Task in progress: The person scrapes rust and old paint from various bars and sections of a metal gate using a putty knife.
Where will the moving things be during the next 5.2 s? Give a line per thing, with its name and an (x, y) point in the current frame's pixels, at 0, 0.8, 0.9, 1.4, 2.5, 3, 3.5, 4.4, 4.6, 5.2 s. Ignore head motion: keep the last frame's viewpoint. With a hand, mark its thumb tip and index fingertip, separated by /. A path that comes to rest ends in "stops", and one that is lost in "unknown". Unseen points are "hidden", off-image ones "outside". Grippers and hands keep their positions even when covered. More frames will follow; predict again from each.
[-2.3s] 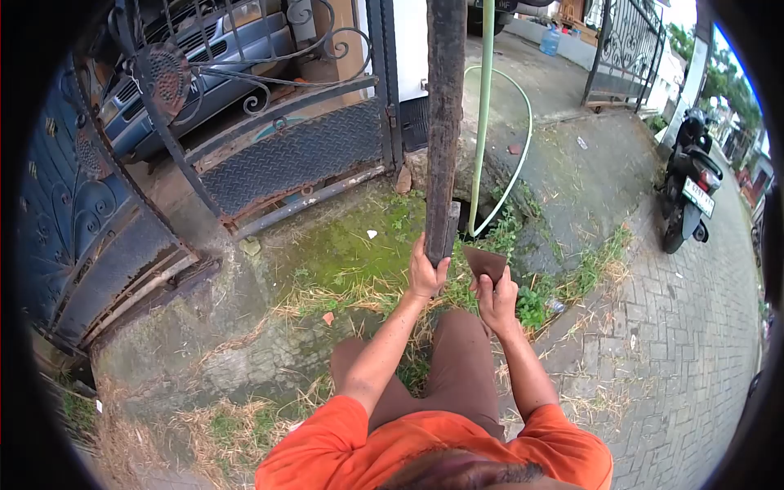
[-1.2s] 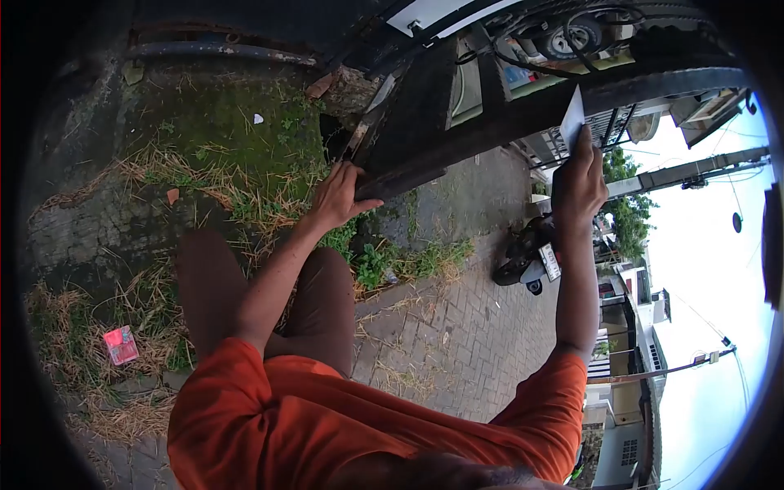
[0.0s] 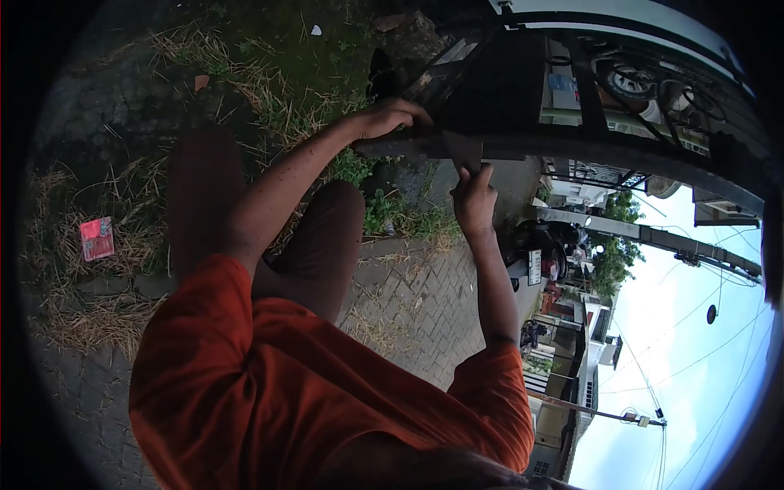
putty knife with cream handle: (466, 157) (429, 157) (403, 157) (438, 173) (635, 184) (734, 228) hidden hidden hidden hidden
black wrought-iron gate leaf: (576, 104) (565, 99) (565, 96) (578, 103) (574, 93) (657, 115) (686, 115) (727, 127) stops
left hand: (410, 126)/(432, 125) (556, 165)/(556, 127) (555, 165)/(554, 126) (494, 82)/(498, 97) (484, 154)/(469, 121) (686, 193)/(688, 152) (727, 214)/(725, 167) unknown
right hand: (473, 169)/(488, 172) (420, 167)/(431, 172) (402, 168)/(414, 171) (454, 193)/(459, 173) (657, 199)/(662, 175) (730, 237)/(744, 219) unknown

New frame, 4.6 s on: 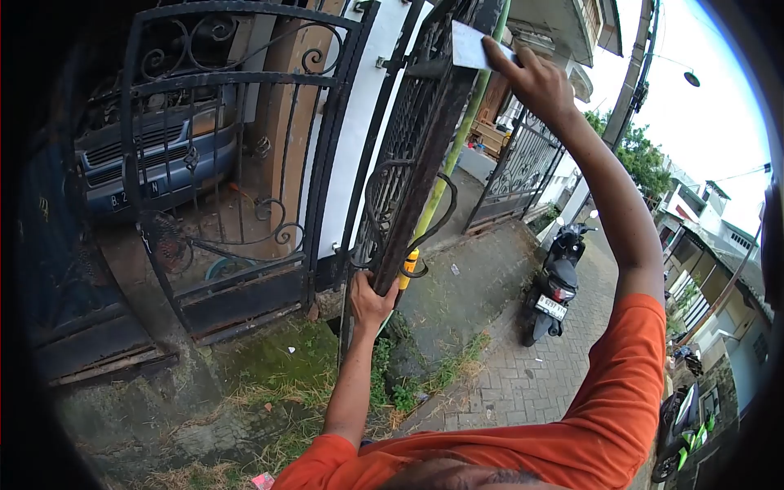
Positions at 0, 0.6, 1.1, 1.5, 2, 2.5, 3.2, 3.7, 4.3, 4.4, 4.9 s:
putty knife with cream handle: (483, 51) (481, 91) outside (645, 11) (522, 287) (470, 301) (411, 326) (411, 343) (400, 391) (422, 402) (418, 420)
black wrought-iron gate leaf: (410, 171) (416, 158) (415, 153) (404, 167) (403, 182) (382, 163) (392, 167) (348, 191) (336, 214) stops
left hand: (397, 281)/(373, 279) (397, 283)/(373, 278) (397, 282)/(373, 277) (378, 283)/(356, 271) (471, 75)/(471, 31) outside (380, 70)/(349, 54) (285, 187)/(263, 176) (295, 369)/(290, 361) (307, 422)/(304, 419) outside
right hand: (508, 68)/(484, 53) (510, 69)/(478, 64) (527, 5)/outside (631, 30)/(637, 16) (515, 289)/(510, 289) (469, 306)/(464, 307) (417, 331)/(415, 325) (416, 348)/(413, 343) (407, 396)/(407, 396) (416, 406)/(416, 405) (422, 425)/(423, 424)

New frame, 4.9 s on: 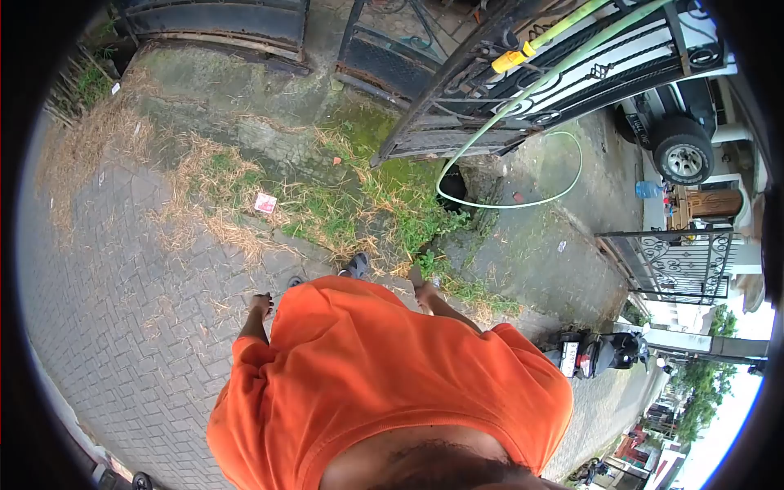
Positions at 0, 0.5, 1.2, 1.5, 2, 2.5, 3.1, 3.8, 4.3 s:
putty knife with cream handle: (416, 281) (401, 303) (466, 235) (488, 236) (547, 194) (664, 50) (666, 38) (660, 31) (654, 25)
black wrought-iron gate leaf: (539, 80) (539, 80) (539, 80) (604, 73) (587, 58) (586, 14) (595, 21) stops
left hand: (269, 290)/(272, 297) (290, 272)/(289, 278) (459, 41)/(443, 18) outside outside outside outside stops
right hand: (414, 287)/(415, 287) (394, 311)/(396, 311) (460, 243)/(462, 236) (485, 236)/(482, 234) (549, 195)/(543, 190) (666, 50)/(663, 48) (664, 35)/(661, 37) (653, 26)/(650, 27) (657, 34)/(658, 23)

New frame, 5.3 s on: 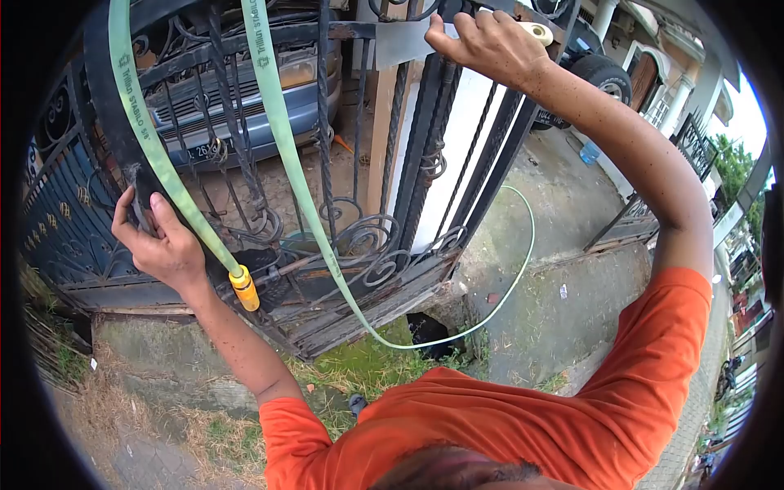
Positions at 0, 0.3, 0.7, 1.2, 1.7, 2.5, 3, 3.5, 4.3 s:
putty knife with cream handle: (429, 37) (425, 37) (422, 28) (413, 59) (387, 194) (404, 215) (392, 210) (395, 218) (393, 208)
black wrought-iron gate leaf: (321, 159) (318, 158) (318, 159) (319, 172) (328, 212) (329, 226) (330, 231) (325, 235) (324, 226)
right hand: (461, 34)/(453, 26) (458, 31)/(453, 23) (460, 17)/(457, 6) (456, 66)/(441, 54) (401, 208)/(409, 203) (405, 222)/(413, 222) (407, 219)/(411, 212) (412, 227)/(411, 216) (402, 218)/(412, 216)

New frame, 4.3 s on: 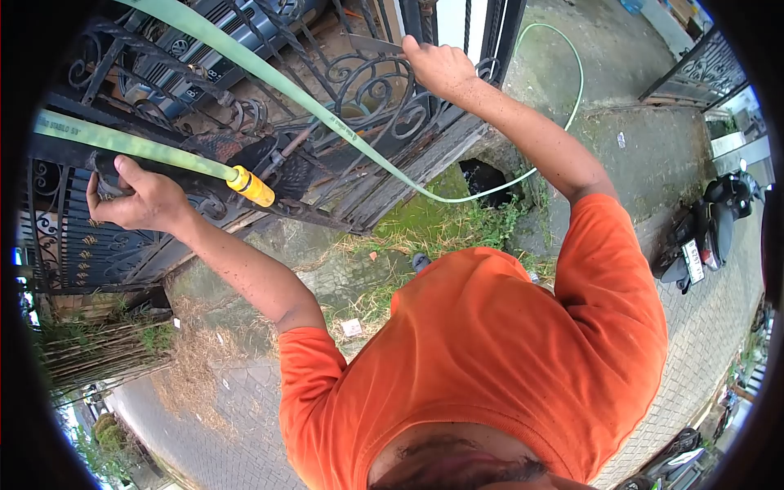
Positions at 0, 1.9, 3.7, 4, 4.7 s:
putty knife with cream handle: (392, 49) hidden hidden hidden (433, 51)
black wrought-iron gate leaf: (300, 92) hidden hidden hidden (243, 170)

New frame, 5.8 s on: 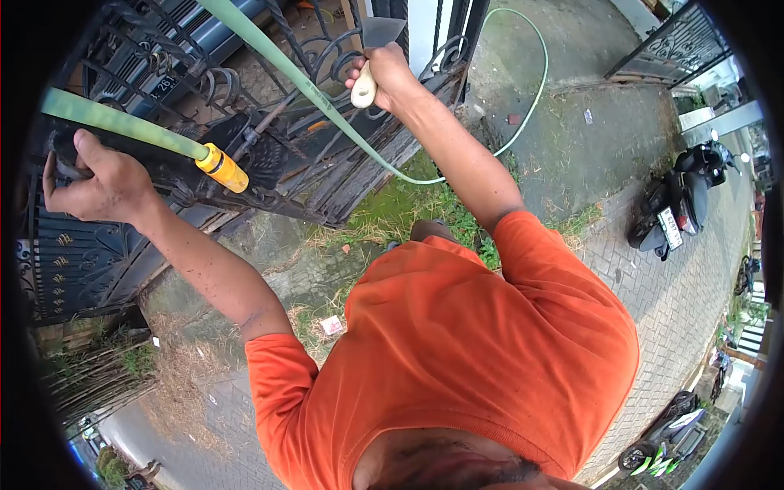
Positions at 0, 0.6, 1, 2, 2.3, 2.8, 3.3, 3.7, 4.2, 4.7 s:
putty knife with cream handle: (375, 54) (405, 9) outside (424, 65) (437, 68) (442, 59) (421, 86) (439, 75) (434, 62) outside
black wrought-iron gate leaf: (270, 86) (288, 29) (273, 33) (297, 36) (305, 36) (294, 37) (299, 46) (300, 49) (295, 50) outside
left hand: (88, 128)/(62, 158) (370, 15)/outside (365, 30)/(349, 25) (365, 30)/(354, 32) (364, 31)/(352, 29) (367, 34)/(348, 28) (363, 29)/(341, 31) (359, 28)/(341, 32) (353, 29)/(347, 30) (359, 29)/(352, 28)
right hand: (370, 44)/(376, 48) outside outside (421, 72)/(422, 74) (429, 78)/(428, 79) (439, 66)/(440, 67) (416, 84)/(414, 86) (431, 76)/(431, 78) (436, 76)/(441, 75) outside

